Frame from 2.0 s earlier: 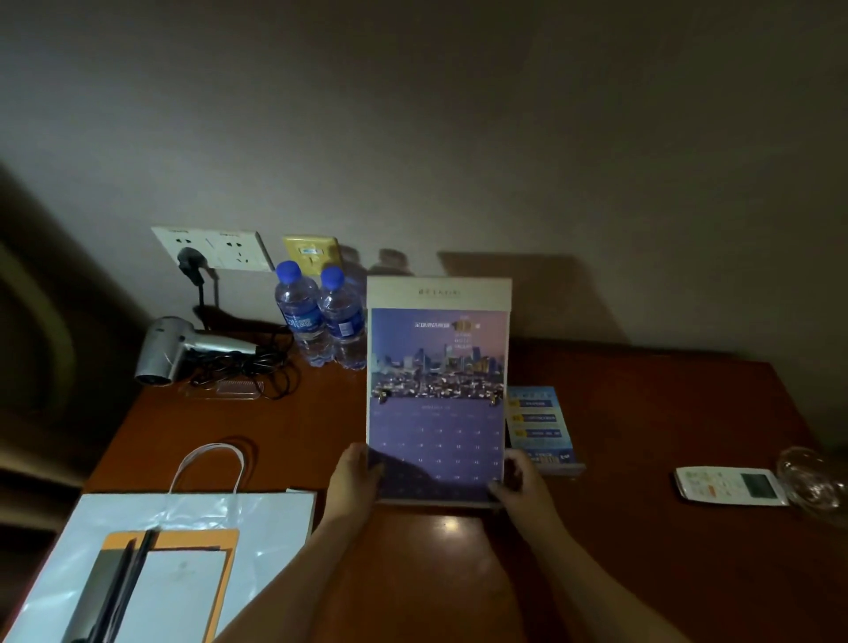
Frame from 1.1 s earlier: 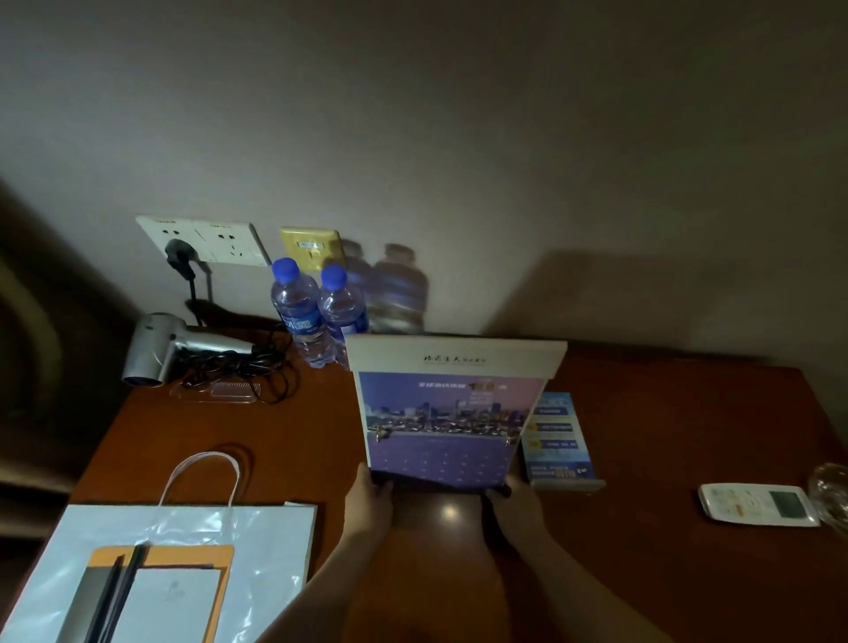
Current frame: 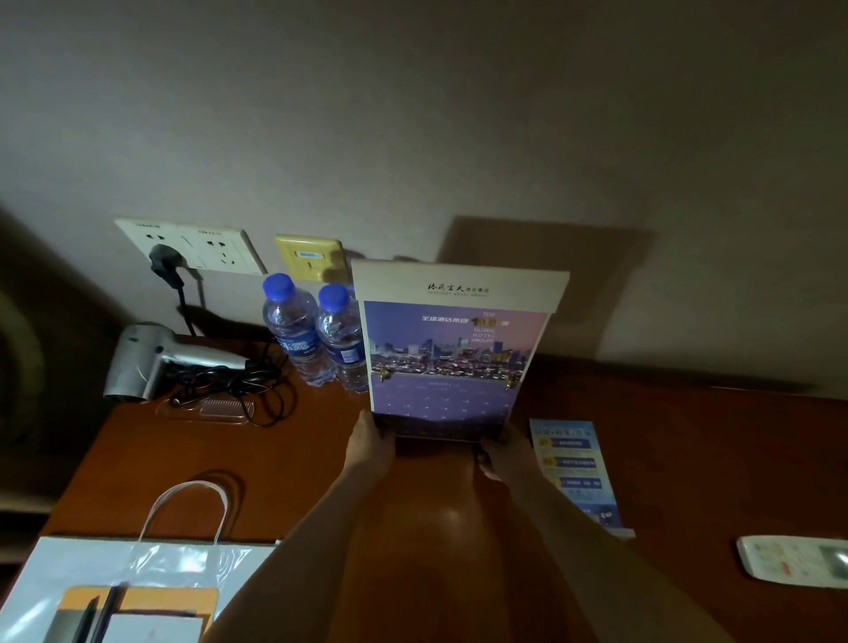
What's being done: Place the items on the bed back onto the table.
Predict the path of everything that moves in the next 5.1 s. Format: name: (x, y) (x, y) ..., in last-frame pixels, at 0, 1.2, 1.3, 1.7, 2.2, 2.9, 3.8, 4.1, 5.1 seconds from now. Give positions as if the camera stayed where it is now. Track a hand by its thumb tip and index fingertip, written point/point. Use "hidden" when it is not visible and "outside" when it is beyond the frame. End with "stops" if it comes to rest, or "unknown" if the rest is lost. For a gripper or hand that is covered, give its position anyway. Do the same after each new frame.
purple desk calendar: (448, 361) (431, 357) stops
blue acrylic sign stand: (578, 475) (574, 479) (572, 498) (562, 465) (549, 387) (550, 377) stops
left hand: (385, 431)/(380, 418) (547, 492)/(537, 478) (539, 493)/(535, 478) (532, 472)/(518, 467) (531, 416)/(525, 404) (530, 411)/(526, 404) (595, 547)/(590, 536) outside unknown
right hand: (484, 440)/(486, 428) (603, 508)/(591, 491) (604, 513)/(595, 505) (596, 487)/(594, 497) (573, 409)/(570, 415) (564, 401)/(567, 405) (724, 567)/(705, 535) outside unknown

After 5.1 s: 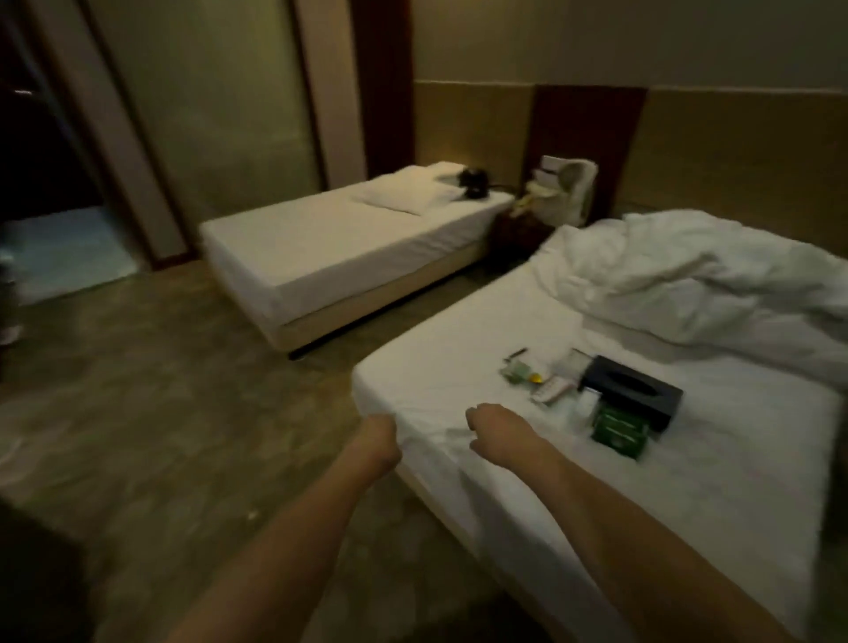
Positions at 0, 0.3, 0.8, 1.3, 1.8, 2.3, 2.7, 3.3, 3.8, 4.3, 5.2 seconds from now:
white illustrated acrylic sign stand: (572, 363) (572, 363) (572, 363) (572, 363) (577, 359) (584, 336) (687, 334) outside hidden hidden hidden
black razor: (515, 354) (515, 354) (515, 354) (515, 354) (523, 354) (535, 338) (629, 328) outside hidden hidden hidden
left hand: (396, 438)/(395, 429) (493, 404)/(497, 398) (506, 338)/(504, 339) (517, 344)/(498, 349) (523, 357)/(520, 359) (533, 339)/(533, 342) (622, 329)/(619, 334) outside unknown
right hand: (475, 434)/(473, 424) (560, 426)/(560, 419) (561, 354)/(564, 356) (564, 359)/(565, 363) (565, 367)/(558, 369) (577, 347)/(572, 350) (663, 346)/(656, 352) outside unknown

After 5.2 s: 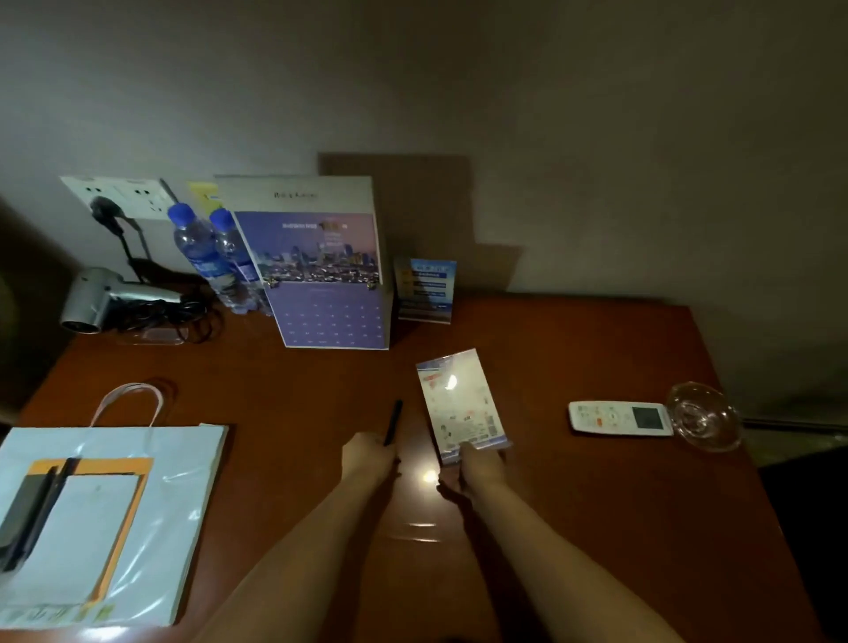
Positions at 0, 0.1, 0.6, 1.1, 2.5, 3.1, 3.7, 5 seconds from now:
white illustrated acrylic sign stand: (461, 404) (453, 398) (443, 372) (454, 370) (492, 360) (484, 301) (480, 291) (476, 289)
black razor: (392, 423) (389, 413) (390, 392) (388, 397) (388, 397) (388, 397) (388, 397) (399, 387)
left hand: (387, 448)/(390, 457) (386, 432)/(388, 439) (401, 393)/(384, 386) (440, 405)/(434, 400) (471, 403)/(455, 367) (465, 349)/(450, 314) (461, 342)/(448, 303) (410, 406)/(392, 390)
right hand: (460, 449)/(460, 448) (454, 442)/(452, 442) (462, 403)/(459, 417) (482, 405)/(482, 400) (500, 404)/(509, 379) (493, 346)/(502, 323) (489, 337)/(498, 314) (457, 414)/(457, 384)

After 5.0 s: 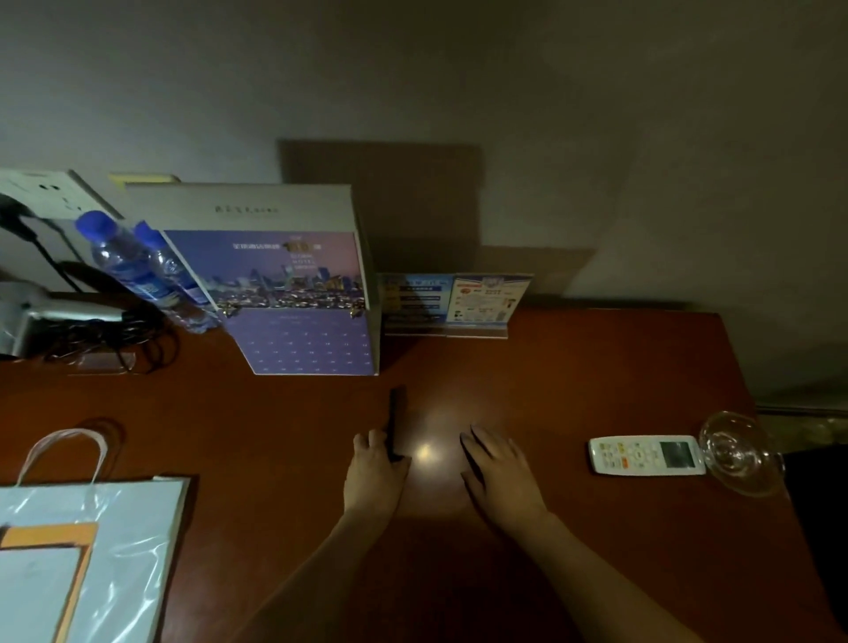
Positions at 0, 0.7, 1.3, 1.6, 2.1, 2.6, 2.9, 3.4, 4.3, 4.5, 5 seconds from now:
black razor: (392, 424) (382, 381) (386, 374) stops
left hand: (406, 450)/(384, 427) (396, 393)/(373, 373) (386, 460)/(368, 437) (437, 558)/(434, 531) outside outside unknown
right hand: (462, 460)/(461, 420) (468, 446)/(470, 425) (494, 468)/(494, 452) (573, 572)/(567, 552) outside unknown

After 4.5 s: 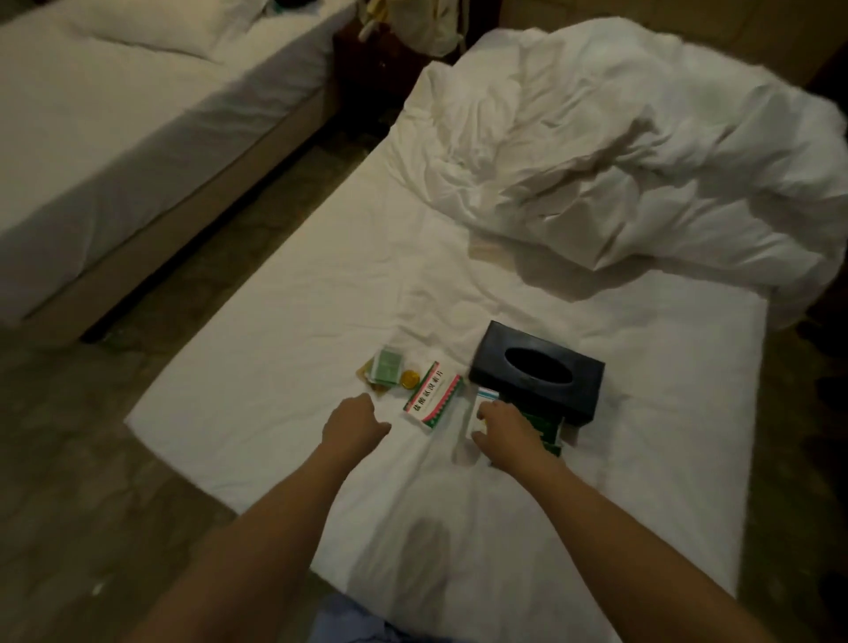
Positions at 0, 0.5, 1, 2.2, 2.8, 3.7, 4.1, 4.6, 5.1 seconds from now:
bunch of green tea packets: (384, 369) (384, 369) (388, 371) outside hidden hidden hidden hidden hidden
small jar with gold lid: (411, 379) (411, 379) (405, 381) outside hidden hidden hidden hidden hidden
left hand: (388, 421)/(368, 407) (378, 366)/(347, 359) (389, 365)/(375, 367) outside unknown
right hand: (473, 424)/(478, 413) (420, 384)/(432, 370) (402, 384)/(409, 376) outside unknown

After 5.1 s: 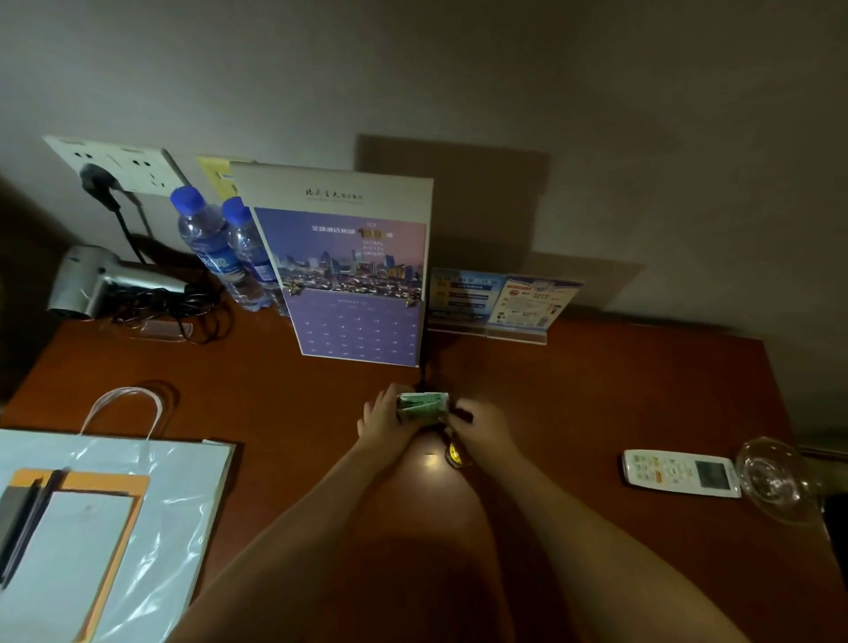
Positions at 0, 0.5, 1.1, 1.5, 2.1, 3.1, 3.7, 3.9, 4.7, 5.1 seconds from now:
bunch of green tea packets: (423, 407) (426, 416) (436, 410) (464, 363) (453, 352) stops
small jar with gold lid: (454, 453) (454, 453) (454, 453) (454, 453) (454, 453) (454, 453) (472, 438) (481, 399) (488, 368) (488, 368)
left hand: (425, 414)/(414, 392) (428, 429)/(405, 389) (415, 419)/(418, 403) (450, 368)/(443, 360) (436, 357)/(435, 363) (430, 370)/(435, 357) (457, 447)/(461, 437) (459, 410)/(470, 409) (456, 410)/(463, 401) (514, 494)/(511, 486)
right hand: (440, 413)/(445, 425) (445, 418)/(444, 413) (456, 415)/(453, 417) (478, 364)/(482, 366) (466, 357)/(470, 364) (462, 352)/(463, 355) (460, 449)/(468, 435) (472, 407)/(479, 398) (496, 406)/(503, 392) (565, 496)/(554, 475)

